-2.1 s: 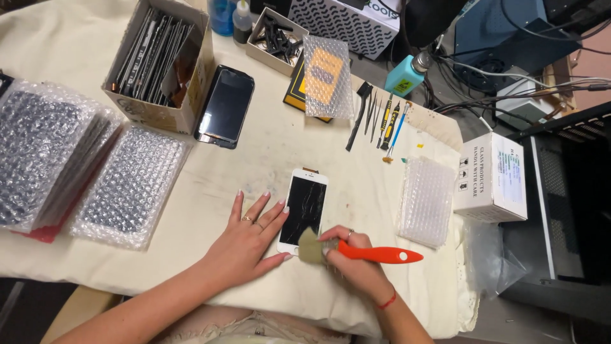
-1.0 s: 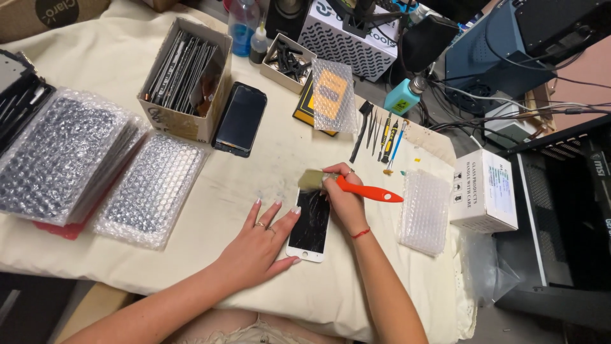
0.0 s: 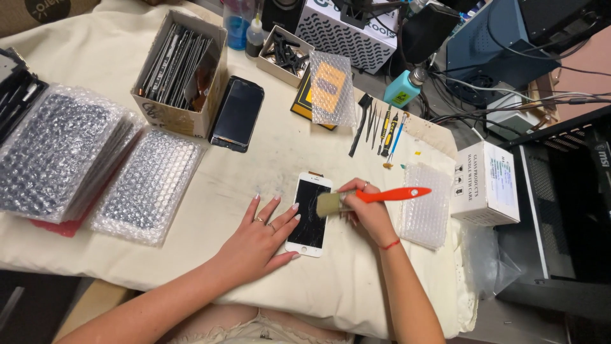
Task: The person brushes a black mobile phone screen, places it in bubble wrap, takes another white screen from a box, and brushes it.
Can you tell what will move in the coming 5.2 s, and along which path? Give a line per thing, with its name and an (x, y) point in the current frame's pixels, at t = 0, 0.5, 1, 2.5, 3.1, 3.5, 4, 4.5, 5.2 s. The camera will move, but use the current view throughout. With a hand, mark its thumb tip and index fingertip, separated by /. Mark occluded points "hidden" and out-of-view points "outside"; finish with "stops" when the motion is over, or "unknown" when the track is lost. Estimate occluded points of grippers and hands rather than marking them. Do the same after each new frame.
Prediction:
white-framed phone screen: (308, 214) (311, 214) (308, 190) (311, 200) stops
orange-handled paintbrush: (372, 197) (385, 185) (394, 186) (357, 199) (348, 199) (355, 193) (352, 205) (349, 211) (380, 186)
left hand: (298, 256)/(298, 220) (324, 258)/(306, 213) (296, 224)/(294, 194) (304, 231)/(289, 203) (304, 232)/(291, 204) (304, 232)/(290, 204) (311, 247)/(290, 202) (311, 242)/(290, 202) (306, 231)/(292, 203)
right hand: (345, 198)/(339, 198) (361, 177)/(357, 171) (375, 172)/(373, 165) (327, 201)/(321, 194) (320, 196)/(315, 187) (331, 190)/(325, 180) (323, 214)/(314, 205) (323, 223)/(314, 219) (351, 179)/(347, 175)

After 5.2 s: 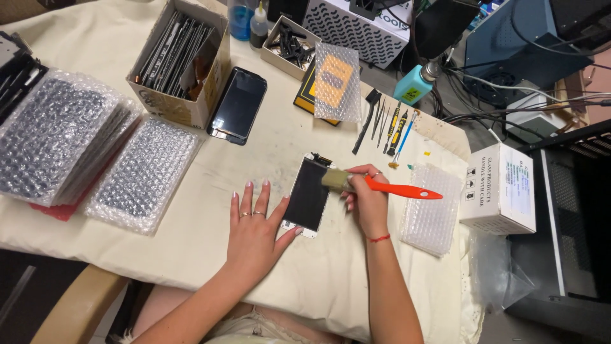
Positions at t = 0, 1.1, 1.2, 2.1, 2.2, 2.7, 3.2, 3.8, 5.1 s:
white-framed phone screen: (308, 196) (308, 196) (308, 196) (308, 196) (308, 196) (310, 198) (310, 189) (303, 183) (303, 186)
orange-handled paintbrush: (380, 186) (340, 167) (319, 167) (350, 201) (370, 186) (352, 199) (375, 217) (380, 186) (382, 187)
left hand: (300, 229)/(287, 199) (301, 228)/(289, 197) (300, 228)/(288, 198) (294, 226)/(292, 197) (306, 229)/(292, 195) (316, 234)/(302, 195) (304, 222)/(297, 199) (283, 216)/(287, 202) (289, 209)/(294, 207)
right hand: (349, 177)/(346, 173) (329, 168)/(344, 184) (316, 167)/(324, 171) (329, 199)/(319, 194) (343, 181)/(333, 176) (327, 194)/(315, 188) (345, 198)/(340, 189) (359, 167)/(361, 155) (370, 176)/(369, 161)

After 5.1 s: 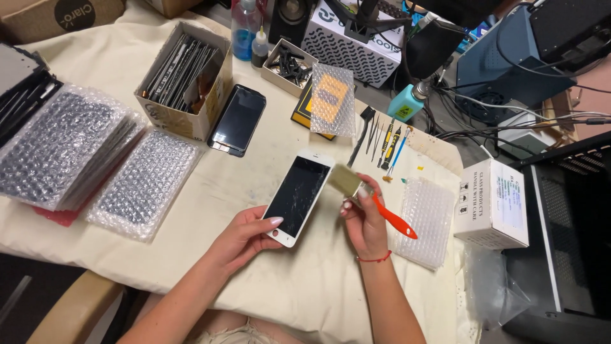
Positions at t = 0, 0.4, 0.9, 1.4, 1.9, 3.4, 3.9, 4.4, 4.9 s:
white-framed phone screen: (297, 198) (296, 199) (266, 184) (258, 184) (265, 181) (300, 205) (309, 219) (306, 224) (311, 225)
orange-handled paintbrush: (373, 200) (354, 205) (340, 226) (367, 218) (328, 244) (331, 248) (351, 239) (340, 250) (365, 223)
left hand: (282, 220)/(287, 218) (283, 220)/(289, 215) (275, 209)/(277, 197) (280, 214)/(274, 196) (265, 201)/(277, 197) (293, 250)/(285, 243) (293, 261)/(304, 247) (293, 262)/(300, 251) (294, 261)/(300, 252)
right hand: (361, 188)/(360, 175) (339, 198)/(335, 185) (313, 234)/(309, 219) (331, 206)/(333, 195) (291, 233)/(289, 223) (302, 230)/(304, 218) (329, 213)/(334, 203) (324, 221)/(335, 211) (350, 195)/(357, 184)

